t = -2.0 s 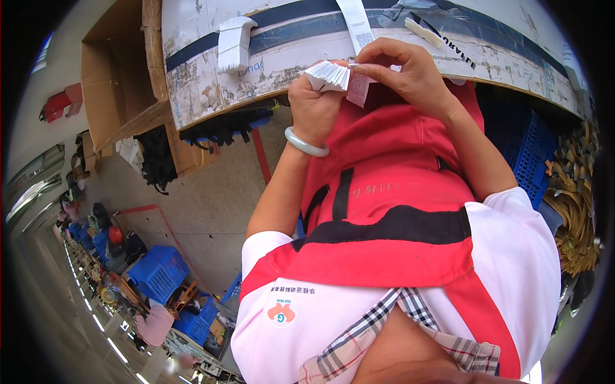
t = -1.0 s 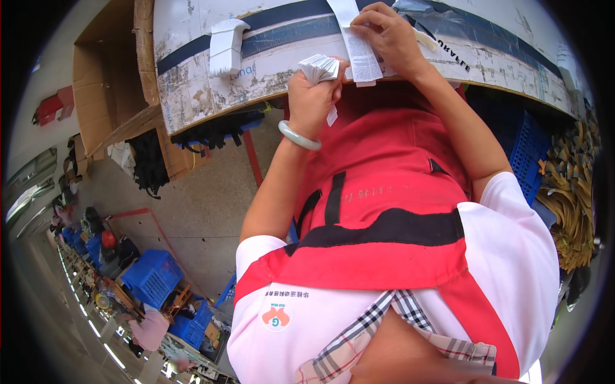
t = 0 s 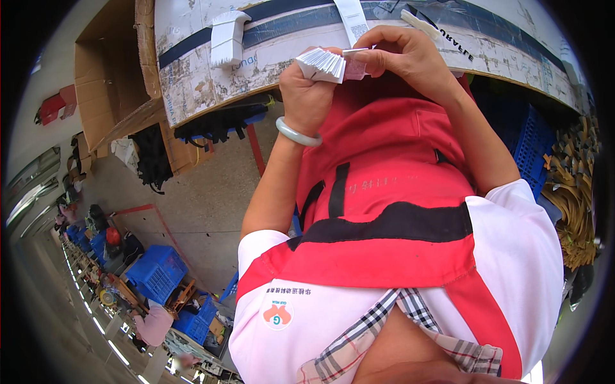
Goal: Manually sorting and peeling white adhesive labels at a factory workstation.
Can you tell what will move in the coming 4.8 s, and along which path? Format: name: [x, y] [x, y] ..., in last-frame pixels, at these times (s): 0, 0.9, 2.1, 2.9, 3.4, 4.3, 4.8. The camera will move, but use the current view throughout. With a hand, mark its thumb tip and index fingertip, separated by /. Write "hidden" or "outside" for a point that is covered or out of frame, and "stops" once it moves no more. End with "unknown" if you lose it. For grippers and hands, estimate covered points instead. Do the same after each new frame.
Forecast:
bundle of folded white labels: [321, 66] [326, 68] [346, 86] [326, 71] [320, 58] [329, 71] [313, 63]
white printed label: [355, 65] [361, 84] [350, 120] hidden hidden hidden hidden
white printed label: hidden hidden hidden hidden [345, 57] [350, 94] hidden
left hand: [339, 68]/[344, 59] [347, 71]/[349, 64] [370, 94]/[377, 100] [346, 70]/[354, 76] [334, 54]/[334, 40] [340, 57]/[358, 69] [341, 60]/[337, 53]
right hand: [362, 55]/[360, 54] [364, 65]/[362, 65] [364, 86]/[357, 79] [392, 12]/[396, 9] [359, 41]/[352, 32] [350, 62]/[352, 67] [356, 32]/[353, 24]

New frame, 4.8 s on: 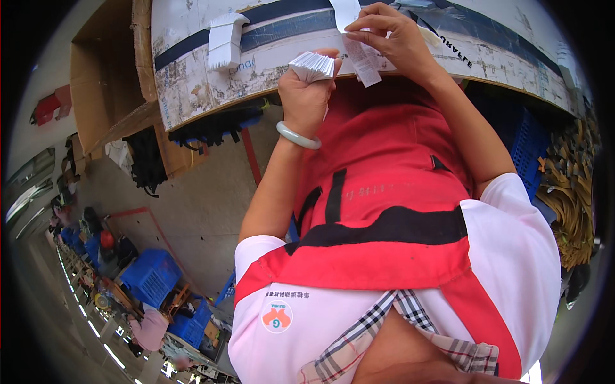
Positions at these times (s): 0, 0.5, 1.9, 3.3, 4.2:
bundle of folded white labels: [312, 68] [315, 70] [309, 63] [317, 75] [326, 87]
white printed label: [356, 46] [348, 68] hidden hidden hidden
white printed label: hidden hidden [351, 70] [354, 77] [344, 121]
left hand: [341, 66]/[336, 59] [339, 68]/[337, 58] [338, 61]/[333, 44] [344, 76]/[343, 65] [336, 81]/[360, 85]
right hand: [356, 37]/[354, 29] [358, 60]/[354, 58] [354, 54]/[348, 49] [355, 70]/[355, 68] [348, 80]/[345, 79]

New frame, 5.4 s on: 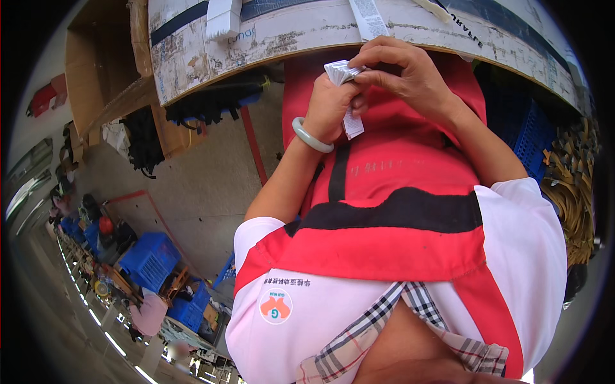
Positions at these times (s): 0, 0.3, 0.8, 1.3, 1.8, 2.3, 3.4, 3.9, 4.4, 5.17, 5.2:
bundle of folded white labels: [340, 73] [349, 91] [360, 95] [319, 5] outside [355, 42] [320, 33] [326, 32] [323, 38] stops
stack of long flat white labels: [366, 14] [366, 14] [366, 14] [366, 14] [363, 4] outside outside stops
white printed label: hidden hidden hidden hidden hidden hidden [366, 19] [354, 40] [357, 52] [366, 85] [360, 79]
left hand: [363, 77]/[364, 76] [373, 88]/[375, 87] [385, 102]/[382, 109] [345, 7]/[347, 5] outside [355, 45]/[354, 43] [341, 29]/[337, 18] [344, 35]/[346, 23] [343, 47]/[347, 30] [348, 36]/[358, 43] [346, 34]/[360, 44]
right hand: [363, 78]/[354, 62] [359, 119]/[342, 75] [370, 93]/[372, 91] outside outside [396, 41]/[388, 36] [368, 12]/outside [370, 22]/[361, 12] [371, 29]/[365, 24] [371, 51]/[368, 56] [369, 50]/[366, 56]

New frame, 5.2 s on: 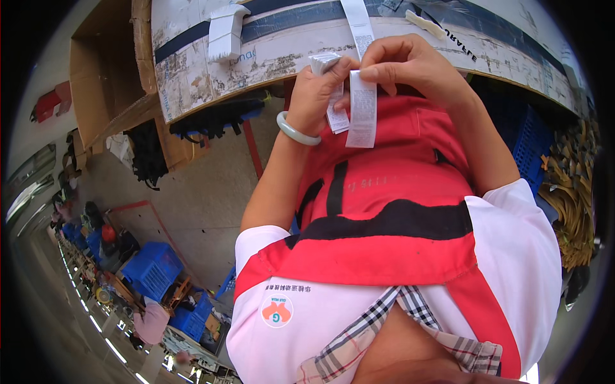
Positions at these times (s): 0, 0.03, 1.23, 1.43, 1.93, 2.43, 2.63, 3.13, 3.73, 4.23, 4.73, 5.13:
bundle of folded white labels: [325, 65] [326, 65] [324, 57] [325, 61] [322, 71] [338, 105] [341, 108] [346, 113] [358, 114] [330, 73] [323, 56] [317, 65]
white printed label: hidden hidden [353, 61] [358, 75] [354, 120] [356, 141] hidden hidden hidden hidden hidden hidden
white printed label: hidden hidden hidden hidden hidden hidden hidden hidden hidden [363, 36] [353, 63] [352, 73]
left hand: [346, 60]/[356, 65] [344, 58]/[358, 66] [338, 56]/[339, 45] [342, 64]/[347, 49] [337, 64]/[351, 72] [361, 104]/[366, 104] [361, 105]/[364, 103] [367, 116]/[367, 115] [377, 120]/[379, 126] [357, 74]/[358, 73] [336, 48]/[333, 37] [344, 64]/[341, 52]
right hand: [367, 76]/[365, 80] [365, 76]/[363, 80] [362, 48]/[357, 39] [367, 53]/[363, 46] [357, 91]/[356, 93] [362, 113]/[348, 83] [359, 135]/[343, 89] [363, 140]/[343, 96] [368, 96]/[366, 89] [361, 28]/[356, 19] [360, 42]/[355, 37] [362, 58]/[358, 53]

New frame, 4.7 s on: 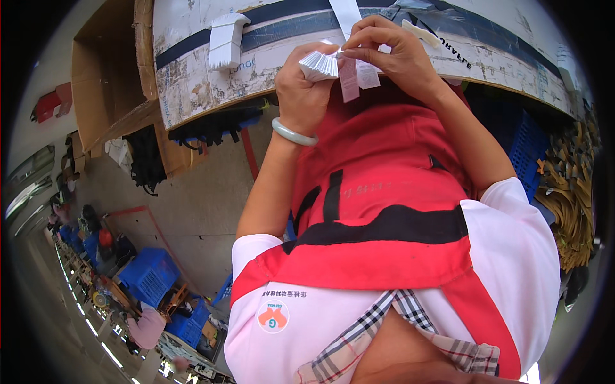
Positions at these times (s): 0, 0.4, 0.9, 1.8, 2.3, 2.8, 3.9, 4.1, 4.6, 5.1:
bundle of folded white labels: [319, 66] [313, 75] [318, 73] [314, 67] [310, 72] [314, 75] [313, 65] [309, 66] [309, 77] [308, 76]
white printed label: [348, 73] [348, 83] [345, 107] hidden hidden hidden hidden hidden hidden hidden
white printed label: hidden hidden hidden [342, 67] [341, 80] [346, 87] hidden hidden hidden hidden
white printed label: hidden hidden hidden hidden hidden hidden [350, 56] [337, 71] [341, 83] [354, 106]
left hand: [332, 58]/[329, 48] [339, 74]/[337, 63] [335, 66]/[350, 75] [332, 69]/[334, 57] [337, 69]/[334, 60] [340, 74]/[341, 66] [335, 55]/[328, 45] [331, 68]/[328, 56] [332, 78]/[332, 68] [331, 72]/[338, 74]
right hand: [355, 53]/[351, 47] [357, 68]/[353, 63] [347, 81]/[348, 84] [354, 55]/[351, 49] [352, 63]/[349, 59] [353, 67]/[352, 63] [353, 35]/[355, 33] [347, 56]/[341, 47] [351, 68]/[346, 63] [359, 96]/[356, 100]

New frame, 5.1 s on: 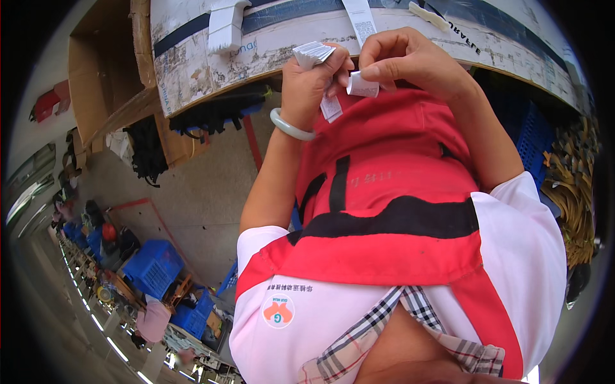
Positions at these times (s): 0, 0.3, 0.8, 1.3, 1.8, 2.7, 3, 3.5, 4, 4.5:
bundle of folded white labels: [313, 56] [328, 60] [317, 48] [315, 44] [314, 50] [309, 57] [314, 74] [302, 77] [308, 73] [309, 71]
white printed label: [362, 85] [350, 100] hidden hidden hidden hidden hidden hidden hidden hidden
white printed label: hidden hidden [366, 33] [346, 51] [351, 55] [357, 97] [337, 111] hidden hidden hidden
white printed label: hidden hidden hidden [340, 58] [340, 58] [340, 58] [332, 47] [326, 58] [340, 74] [346, 77]
left hand: [338, 52]/[345, 54] [340, 53]/[357, 57] [347, 46]/[345, 41] [343, 43]/[340, 33] [343, 49]/[339, 39] [334, 48]/[342, 52] [333, 74]/[342, 70] [319, 69]/[315, 59] [329, 73]/[327, 61] [336, 67]/[333, 58]
right hand: [368, 75]/[365, 80] [354, 51]/[350, 56] [362, 11]/[367, 9] [359, 33]/[358, 27] [358, 40]/[353, 36] [362, 80]/[363, 84] [349, 48]/[346, 43] [337, 59]/[336, 51] [349, 60]/[347, 53] [353, 58]/[349, 51]

